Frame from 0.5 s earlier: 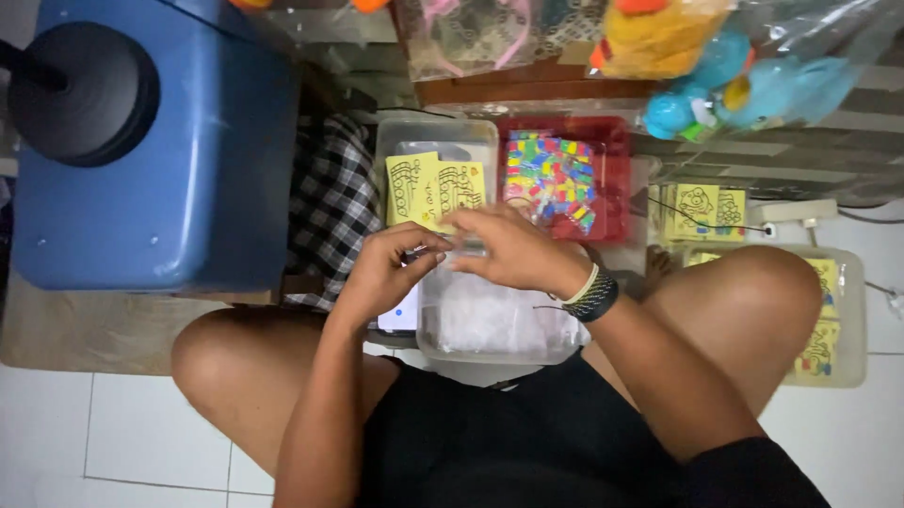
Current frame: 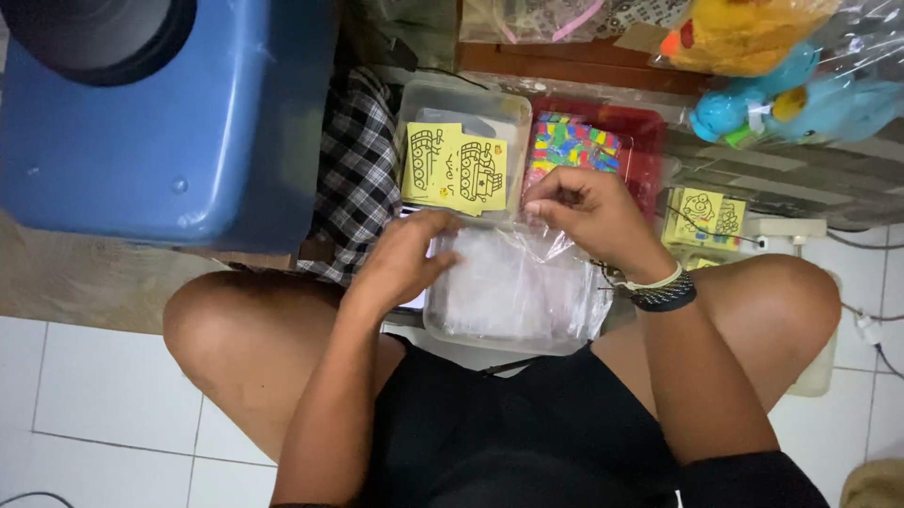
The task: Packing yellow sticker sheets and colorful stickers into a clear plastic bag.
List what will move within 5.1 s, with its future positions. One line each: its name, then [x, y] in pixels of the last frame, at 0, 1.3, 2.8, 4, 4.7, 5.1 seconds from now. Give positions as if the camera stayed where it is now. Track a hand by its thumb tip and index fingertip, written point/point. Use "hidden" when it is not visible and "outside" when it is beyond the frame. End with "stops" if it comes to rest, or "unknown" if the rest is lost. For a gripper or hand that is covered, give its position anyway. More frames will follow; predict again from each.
clear plastic bag: [544, 257] [516, 257] [480, 227] [436, 215] [477, 244] [511, 261]
yellow sticker sheet with tank drawing: [482, 174] [482, 174] [482, 174] [465, 167] [595, 116] [561, 136]
left hand: [451, 260]/[459, 235] [496, 228]/[492, 212] [441, 192]/[440, 173] [411, 180]/[414, 162] [459, 205]/[459, 189] [488, 232]/[494, 208]
right hand: [529, 212]/[526, 203] [521, 224]/[524, 214] [526, 179]/[523, 157] [485, 164]/[486, 166] [645, 115]/[664, 81] [615, 120]/[617, 113]

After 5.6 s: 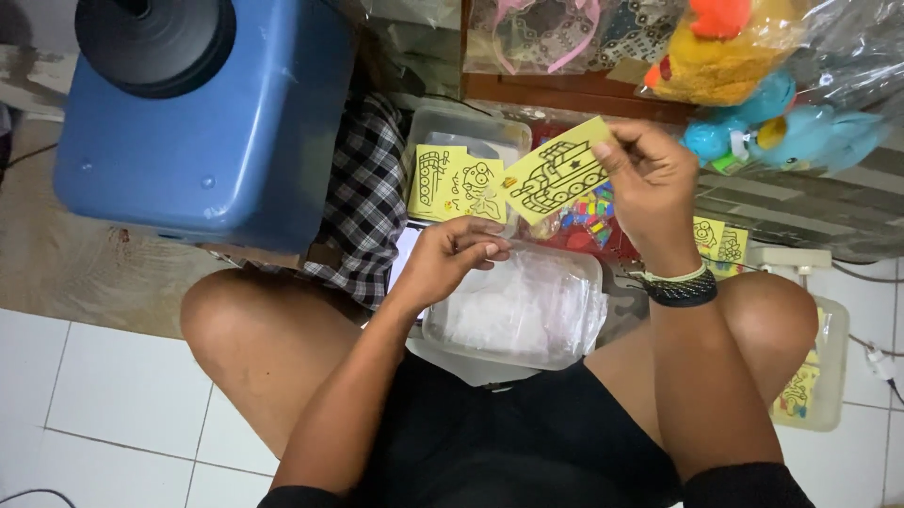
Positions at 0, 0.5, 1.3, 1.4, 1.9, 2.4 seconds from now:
yellow sticker sheet with tank drawing: [559, 171] [563, 151] [547, 176] [563, 167] [544, 182] [555, 173]
right hand: [599, 143]/[594, 136] [612, 130]/[610, 122] [590, 147]/[578, 134] [606, 136]/[594, 124] [581, 150]/[566, 137] [592, 141]/[580, 126]

